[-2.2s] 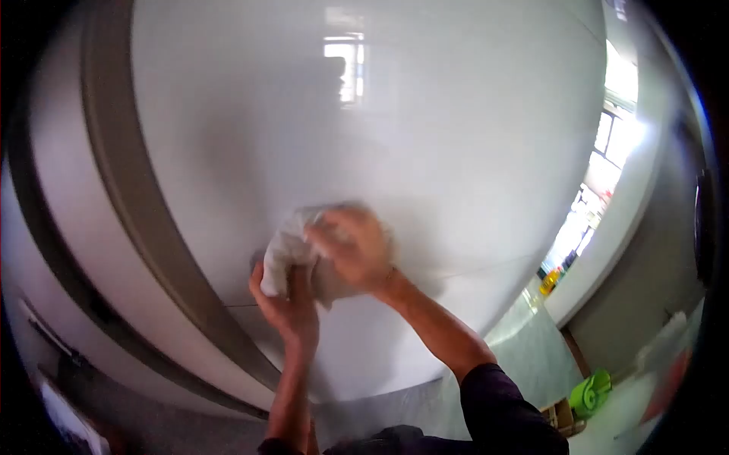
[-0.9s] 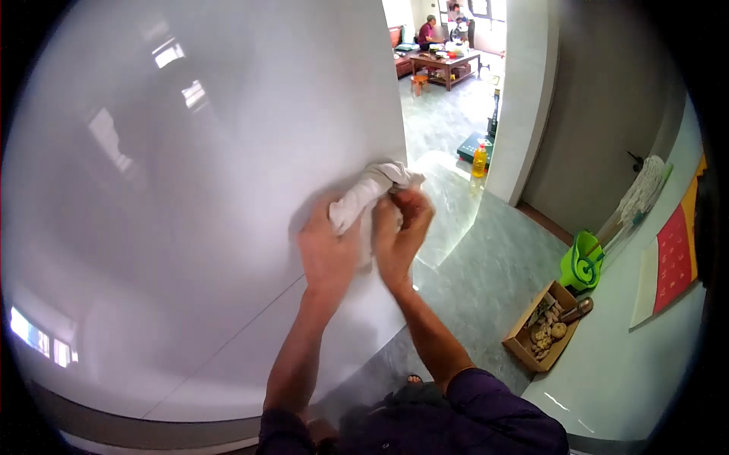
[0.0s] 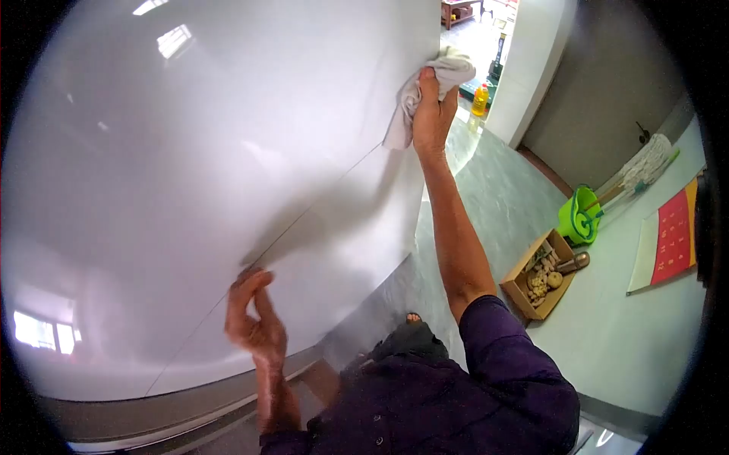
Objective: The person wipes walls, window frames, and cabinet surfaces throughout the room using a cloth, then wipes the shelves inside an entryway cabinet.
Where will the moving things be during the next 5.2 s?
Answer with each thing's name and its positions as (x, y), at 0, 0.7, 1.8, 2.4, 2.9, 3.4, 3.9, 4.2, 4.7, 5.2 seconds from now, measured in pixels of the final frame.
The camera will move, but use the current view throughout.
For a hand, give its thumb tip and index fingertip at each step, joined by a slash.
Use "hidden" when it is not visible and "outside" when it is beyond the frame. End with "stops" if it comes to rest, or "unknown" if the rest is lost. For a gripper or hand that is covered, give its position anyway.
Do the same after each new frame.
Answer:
white cleaning cloth: (431, 84) (244, 311) (353, 272) (333, 297) (431, 209) (461, 90) (421, 155) (407, 55) (407, 122) (363, 62)
left hand: (255, 283)/(259, 276) (149, 330)/(120, 334) (143, 329)/(114, 335) (211, 286)/(174, 284) (250, 244)/(206, 237) (257, 219)/(224, 228) (259, 224)/(214, 222) (243, 243)/(181, 255) (437, 68)/(420, 23) (436, 42)/(435, 9)
right hand: (427, 71)/(436, 64) (244, 333)/(234, 326) (358, 263)/(356, 258) (352, 283)/(330, 282) (444, 195)/(428, 195) (457, 93)/(460, 84) (425, 160)/(416, 170) (422, 68)/(404, 59) (417, 124)/(407, 134) (367, 63)/(358, 69)

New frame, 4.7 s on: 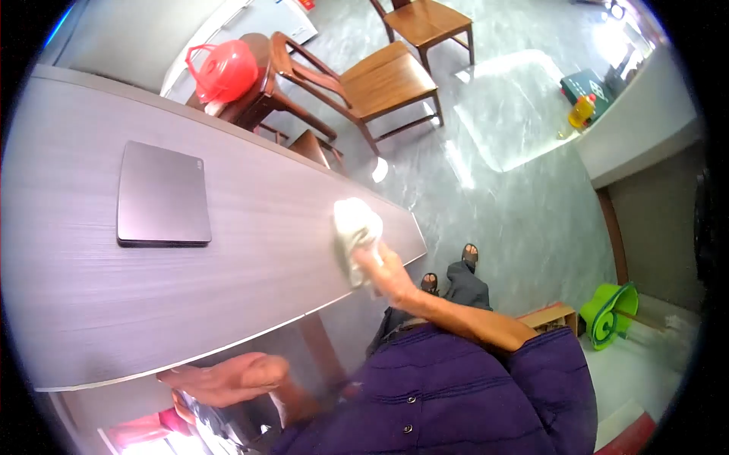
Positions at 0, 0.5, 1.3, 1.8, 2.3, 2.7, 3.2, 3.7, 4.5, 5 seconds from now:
white cleaning cloth: (358, 233) (299, 145) (284, 228) hidden (139, 82) (320, 177) (414, 187) (464, 107) (484, 34) (522, 22)
left hand: (231, 371)/(171, 380) (257, 320)/(182, 364) (286, 384)/(209, 354) (327, 432)/(260, 445) (353, 331)/(324, 322) (367, 240)/(322, 232) (384, 218)/(388, 202) (441, 114)/(428, 108) (466, 48)/(464, 44) (503, 15)/(502, 16)
right hand: (357, 253)/(356, 244) (295, 159)/(291, 156) (294, 297)/(286, 236) unknown

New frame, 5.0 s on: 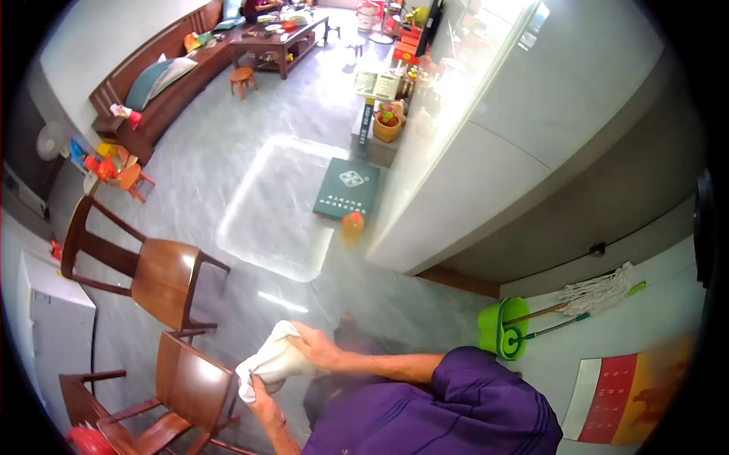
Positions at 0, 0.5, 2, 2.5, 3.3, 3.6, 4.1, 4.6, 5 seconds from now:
white cleaning cloth: (273, 359) (426, 167) (515, 174) (441, 130) (485, 25) (439, 96) (458, 113) (451, 104) (374, 109)
left hand: (253, 375)/(250, 364) (418, 175)/(412, 158) (499, 170)/(511, 161) (442, 130)/(439, 124) (492, 29)/(483, 10) (433, 98)/(443, 98) (466, 115)/(458, 100) (456, 105)/(456, 100) (381, 91)/(386, 102)
right hand: (290, 337)/(283, 327) (445, 184)/(445, 169) (496, 174)/(518, 176) (442, 139)/(448, 134) (476, 36)/(487, 26) (431, 110)/(437, 96) (442, 140)/(455, 115) (426, 122)/(441, 106) (388, 105)/(407, 98)

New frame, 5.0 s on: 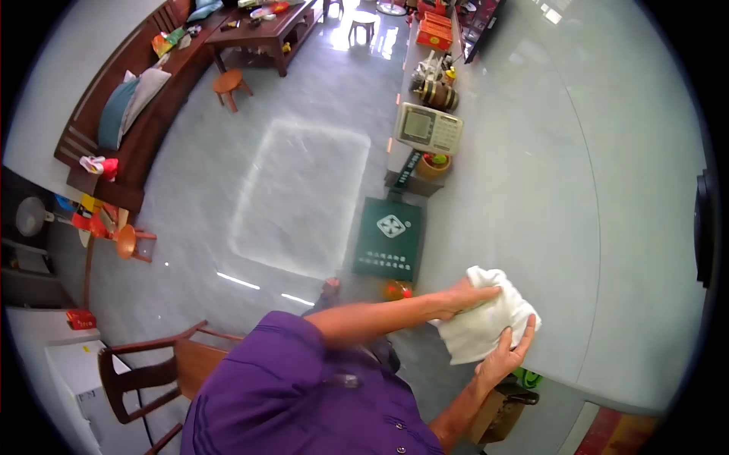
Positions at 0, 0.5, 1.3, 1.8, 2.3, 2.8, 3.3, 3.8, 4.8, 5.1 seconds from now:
white cleaning cloth: (487, 318) (448, 272) (535, 240) (615, 165) (571, 76) (575, 118) (565, 78) (450, 50) (289, 91) (276, 79)
left hand: (502, 288)/(501, 292) (427, 269)/(422, 253) (534, 251)/(534, 253) (623, 203)/(619, 158) (579, 83)/(568, 61) (588, 134)/(584, 110) (572, 80)/(563, 72) (474, 53)/(464, 52) (265, 71)/(283, 75) (264, 66)/(278, 75)
right hand: (509, 328)/(533, 313) (463, 279)/(490, 255) (534, 261)/(551, 238) (615, 209)/(629, 198) (665, 201)/(685, 199) (660, 233)/(679, 231) (664, 232)/(680, 226) (661, 219)/(679, 207) (317, 92)/(318, 93) (302, 74)/(317, 66)

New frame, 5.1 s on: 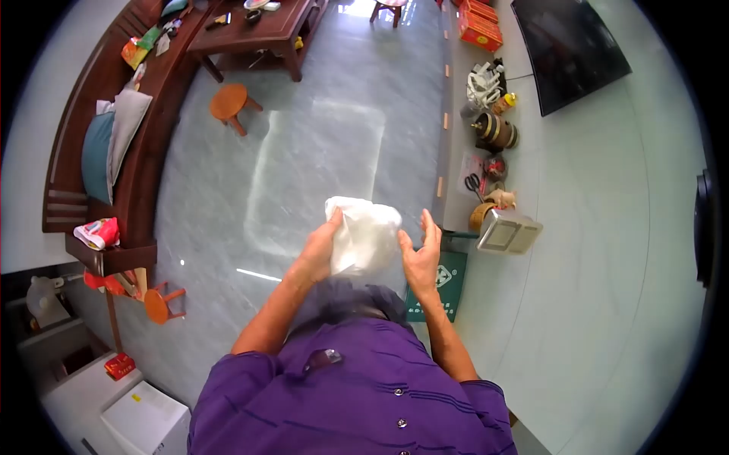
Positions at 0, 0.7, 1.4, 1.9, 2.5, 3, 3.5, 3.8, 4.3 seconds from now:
white cleaning cloth: (363, 235) (356, 201) (405, 148) (414, 103) (397, 46) (431, 68) (484, 79) (568, 118) (654, 178)
left hand: (337, 209)/(359, 214) (351, 176)/(364, 186) (394, 135)/(401, 136) (399, 93)/(400, 98) (427, 72)/(432, 51) (416, 51)/(415, 61) (482, 62)/(481, 66) (565, 107)/(564, 109) (649, 158)/(653, 157)
right hand: (404, 231)/(425, 213) (369, 204)/(361, 188) (430, 166)/(421, 153) (396, 121)/(396, 104) (414, 56)/(401, 56) (442, 60)/(424, 57) (494, 88)/(489, 88) (573, 136)/(583, 145) (649, 190)/(657, 196)

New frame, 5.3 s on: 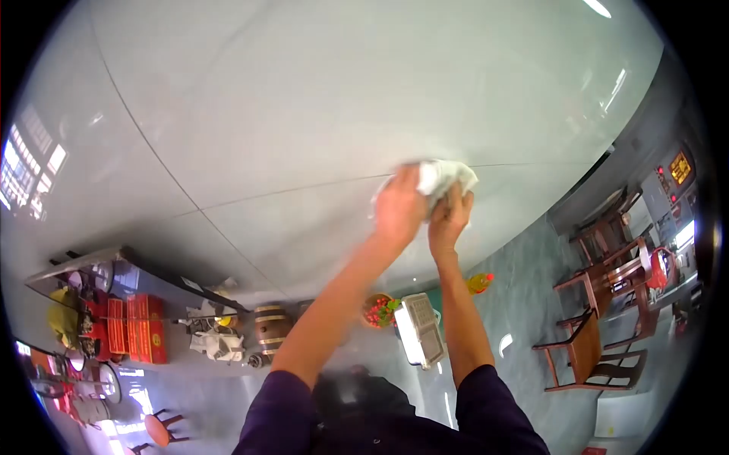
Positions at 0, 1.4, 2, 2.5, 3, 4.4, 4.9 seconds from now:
white cleaning cloth: (440, 182) (311, 424) (319, 436) outside outside outside (451, 448)
left hand: (418, 188)/(419, 172) (279, 429)/(284, 420) (304, 439)/(298, 430) outside outside outside (448, 454)/(450, 451)
right hand: (446, 198)/(452, 178) (313, 407)/(304, 396) (316, 418)/(311, 417) (287, 449)/(288, 449) outside (327, 451)/(327, 447) (323, 440)/(323, 439)

